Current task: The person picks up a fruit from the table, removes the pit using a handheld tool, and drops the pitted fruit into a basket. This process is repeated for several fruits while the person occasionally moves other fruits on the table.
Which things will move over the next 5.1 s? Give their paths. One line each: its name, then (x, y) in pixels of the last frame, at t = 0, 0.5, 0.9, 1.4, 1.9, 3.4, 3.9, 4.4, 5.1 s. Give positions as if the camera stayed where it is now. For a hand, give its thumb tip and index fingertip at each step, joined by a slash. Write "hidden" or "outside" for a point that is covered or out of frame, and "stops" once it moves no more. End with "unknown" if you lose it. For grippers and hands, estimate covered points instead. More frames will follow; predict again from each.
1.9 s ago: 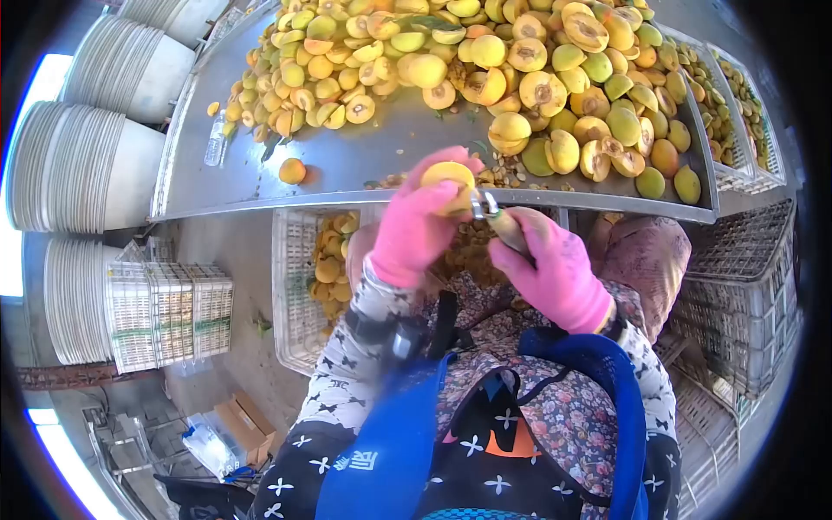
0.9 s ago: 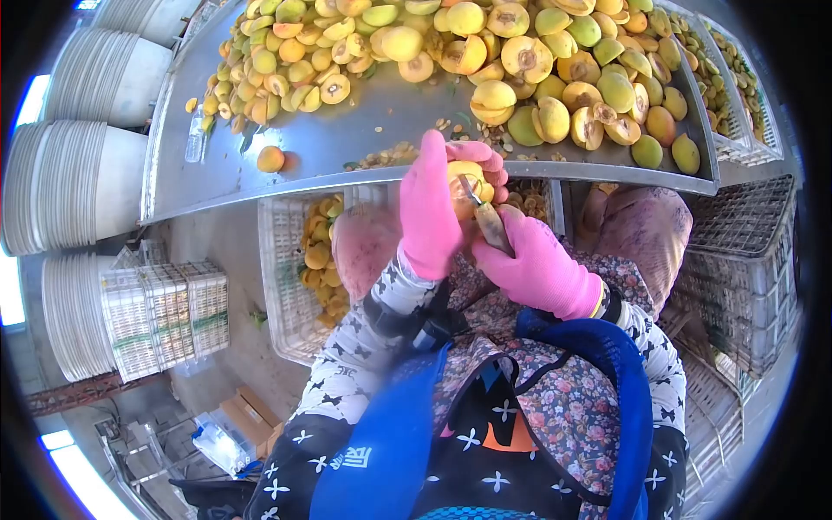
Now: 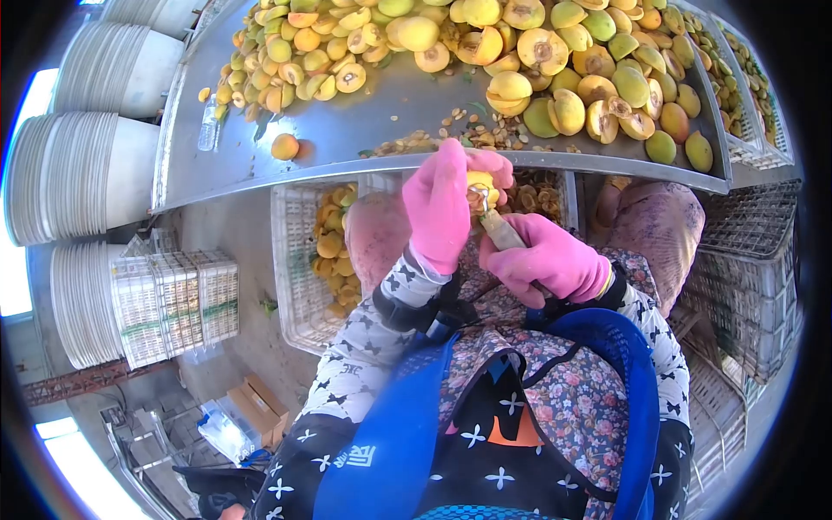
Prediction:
metal pitting tool with wooden handle: (495, 225) (497, 257) (516, 255) (524, 184) (519, 180) (511, 228) (537, 195) (556, 192) (523, 182)
yellow peach half: (478, 191) (445, 207) hidden hidden hidden hidden hidden hidden hidden
yellow peach half: (511, 86) (511, 86) (511, 86) (456, 126) (492, 167) (495, 191) hidden hidden hidden
yellow peach half: (507, 103) (507, 103) (507, 103) (507, 103) (507, 103) (507, 103) (507, 103) (503, 115) (492, 167)
left hand: (444, 133)/(494, 166) (427, 151)/(473, 188) (496, 90)/(474, 81) (430, 94)/(471, 93) (474, 121)/(510, 145) (505, 133)/(523, 171) (446, 105)/(439, 107) (520, 116)/(502, 94) (493, 142)/(500, 120)
right hand: (496, 267)/(490, 267) (505, 299)/(499, 295) (526, 278)/(534, 264) (523, 214)/(535, 188) (528, 203)/(536, 177) (513, 276)/(508, 276) (538, 219)/(550, 213) (559, 219)/(567, 202) (531, 209)/(536, 170)

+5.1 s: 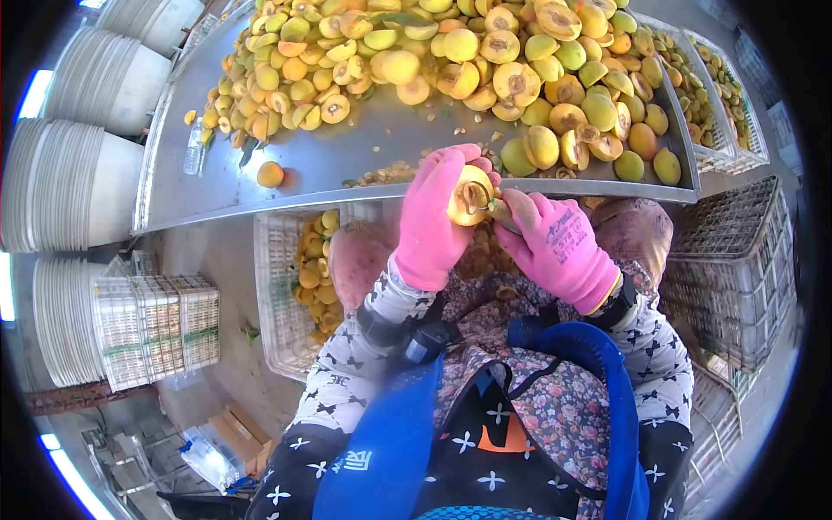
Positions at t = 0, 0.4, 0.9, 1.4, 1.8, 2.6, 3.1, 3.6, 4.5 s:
metal pitting tool with wooden handle: (498, 208) (493, 218) (490, 209) (498, 200) (492, 196) (476, 236) (460, 302) (519, 221) (523, 232)
yellow peach half: (469, 195) (474, 202) (440, 190) (456, 178) (464, 179) (463, 209) (459, 202) hidden hidden
yellow peach half: (541, 147) (541, 147) (541, 147) (541, 147) (541, 147) (541, 147) (541, 147) (541, 147) (413, 173)
left hand: (470, 172)/(477, 151) (464, 169)/(474, 159) (409, 164)/(436, 133) (406, 153)/(453, 127) (440, 156)/(459, 136) (445, 157)/(481, 176) (452, 169)/(475, 187) (447, 151)/(446, 131) (371, 158)/(413, 138)
right hand: (506, 232)/(509, 196) (491, 250)/(501, 228) (482, 235)/(491, 212) (502, 217)/(505, 194) (498, 223)/(501, 185) (471, 258)/(483, 241) (480, 329)/(474, 326) (515, 236)/(527, 223) (521, 243)/(533, 225)

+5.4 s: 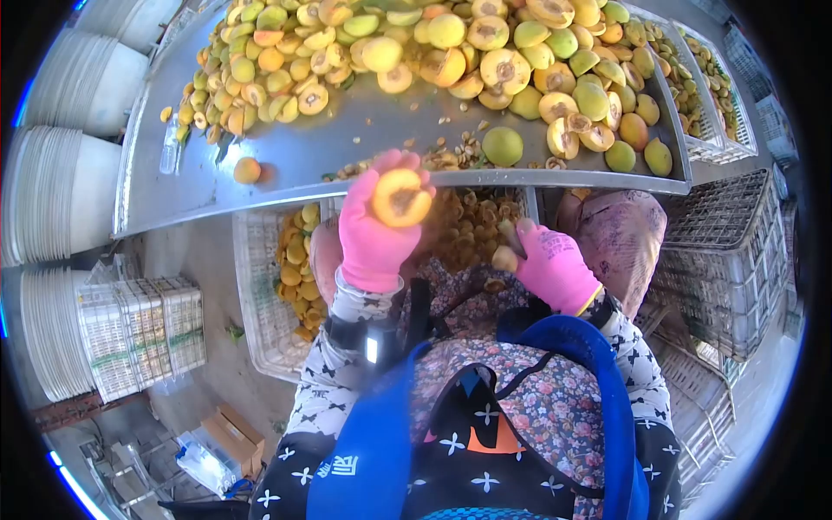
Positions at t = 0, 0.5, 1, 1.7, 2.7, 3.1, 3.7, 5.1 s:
metal pitting tool with wooden handle: (510, 235) (466, 221) (465, 229) (458, 233) (467, 241) (481, 265) (499, 273) (474, 234)
yellow peach half: (400, 198) (422, 203) (429, 208) (439, 209) (458, 212) (401, 218) hidden hidden
green-skinned peach half: (502, 146) (502, 146) (502, 146) (502, 146) (502, 146) (502, 146) (511, 140) (466, 195)
left hand: (368, 177)/(396, 157) (383, 177)/(421, 156) (431, 187)/(432, 167) (411, 178)/(434, 173) (432, 168)/(464, 173) (384, 187)/(413, 185) (516, 153)/(498, 118) (440, 157)/(481, 176)
right hand: (508, 253)/(517, 237) (460, 244)/(475, 216) (464, 254)/(471, 232) (457, 259)/(469, 240) (455, 274)/(460, 270) (483, 307)/(485, 300) (501, 297)/(509, 276) (463, 271)/(461, 264)

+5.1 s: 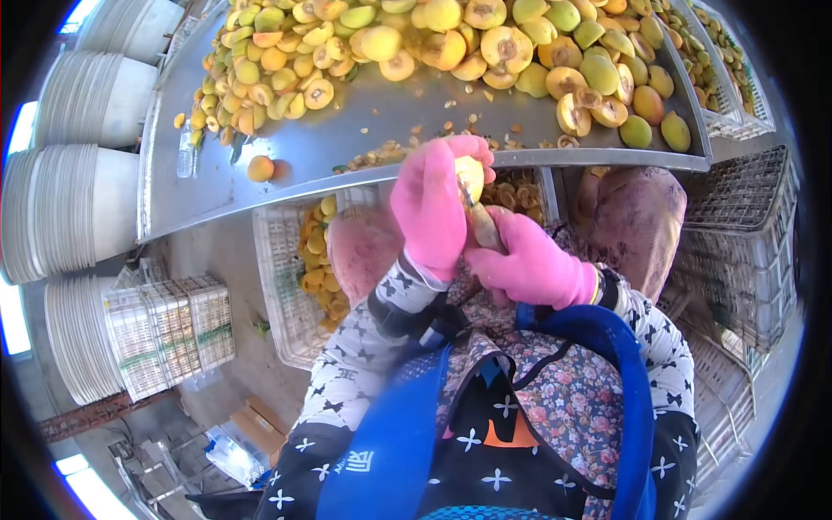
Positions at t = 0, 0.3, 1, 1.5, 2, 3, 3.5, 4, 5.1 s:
metal pitting tool with wooden handle: (480, 220) (487, 229) (498, 235) (540, 187) (473, 191) (475, 231) (484, 272) (519, 238) (485, 226)
green-skinned peach half: (468, 179) (479, 190) (296, 254) hidden hidden hidden hidden hidden hidden
yellow peach half: (380, 43) (380, 43) (380, 43) (387, 43) (428, 178) (463, 194) (393, 226) hidden hidden
large yellow peach half: (506, 49) (506, 49) (506, 49) (506, 49) (506, 49) (506, 49) (506, 49) (514, 47) (455, 158)
left hand: (435, 142)/(482, 158) (459, 142)/(499, 172) (285, 202)/(300, 195) (398, 56)/(378, 23) (400, 155)/(420, 131) (441, 143)/(475, 169) (376, 186)/(406, 192) (523, 46)/(518, 13) (432, 139)/(444, 112)
right hand: (469, 258)/(469, 250) (489, 272)/(490, 278) (506, 262)/(517, 256) (543, 210)/(543, 195) (472, 220)/(481, 184) (471, 275)/(471, 269) (494, 312)/(493, 307) (529, 264)/(537, 247) (488, 264)/(488, 234)

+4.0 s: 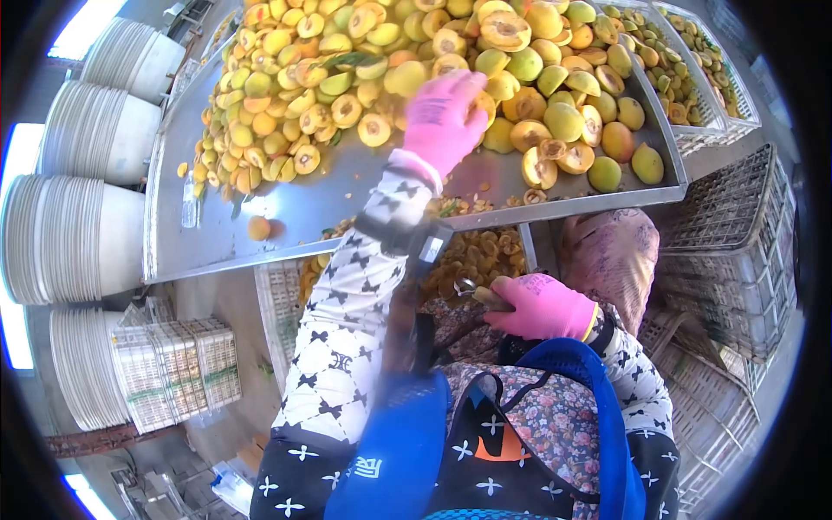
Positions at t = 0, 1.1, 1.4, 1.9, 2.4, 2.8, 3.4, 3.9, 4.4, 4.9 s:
metal pitting tool with wooden handle: (485, 295) (443, 293) (458, 251) (451, 265) (450, 273) (451, 280) (445, 300) (428, 336) (506, 259) (486, 262)
large yellow peach half: (476, 108) (418, 230) (422, 241) (424, 242) (438, 243) (442, 250) (435, 264) (388, 274) hidden hidden
yellow peach half: hidden (424, 170) (424, 170) (424, 170) (424, 170) (424, 170) (424, 170) (424, 170) (424, 170) (402, 210)
left hand: (481, 110)/(474, 75) (390, 222)/(402, 193) (406, 236)/(409, 204) (382, 214)/(415, 200) (402, 205)/(438, 212) (400, 209)/(439, 216) (402, 224)/(443, 233) (340, 231)/(395, 249) (418, 171)/(397, 157) (395, 203)/(403, 175)
right hand: (494, 319)/(504, 302) (446, 326)/(447, 299) (462, 273)/(469, 251) (446, 288)/(458, 274) (447, 302)/(456, 301) (447, 317)/(452, 316) (443, 341)/(447, 337) (432, 380)/(433, 374) (499, 277)/(512, 265) (489, 293)/(494, 253)

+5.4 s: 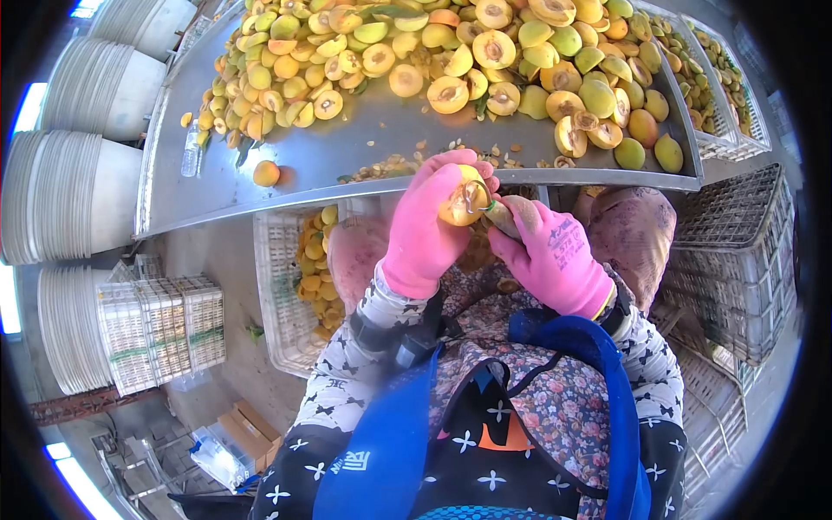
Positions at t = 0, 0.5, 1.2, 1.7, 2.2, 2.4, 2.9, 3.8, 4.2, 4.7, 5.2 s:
metal pitting tool with wooden handle: (498, 214) (485, 219) (489, 244) (496, 257) (519, 199) (531, 167) (505, 201) (497, 238) (501, 249) (523, 203) (500, 198)
orange-yellow peach half: (447, 94) (447, 94) (447, 94) (447, 94) (443, 136) (490, 183) (470, 183) (490, 201) (324, 266) hidden hidden
pale yellow peach half: (459, 61) (459, 61) (459, 61) (459, 61) (459, 61) (459, 61) (459, 61) (459, 61) (459, 61) (431, 112) (476, 179)
left hand: (447, 170)/(467, 159) (442, 150)/(468, 153) (442, 142)/(487, 176) (399, 111)/(395, 110) (431, 122)/(430, 107) (476, 177)/(484, 155) (439, 150)/(478, 140) (465, 139)/(508, 172) (322, 201)/(340, 194) (425, 105)/(433, 94) (486, 183)/(482, 142)
right hand: (495, 237)/(506, 206) (478, 247)/(490, 230) (488, 281)/(483, 287) (505, 279)/(515, 264) (511, 221)/(513, 214) (503, 195)/(504, 178) (498, 220)/(512, 200) (492, 284)/(493, 283) (506, 274)/(517, 263) (519, 229)/(525, 209) (501, 217)/(510, 185)

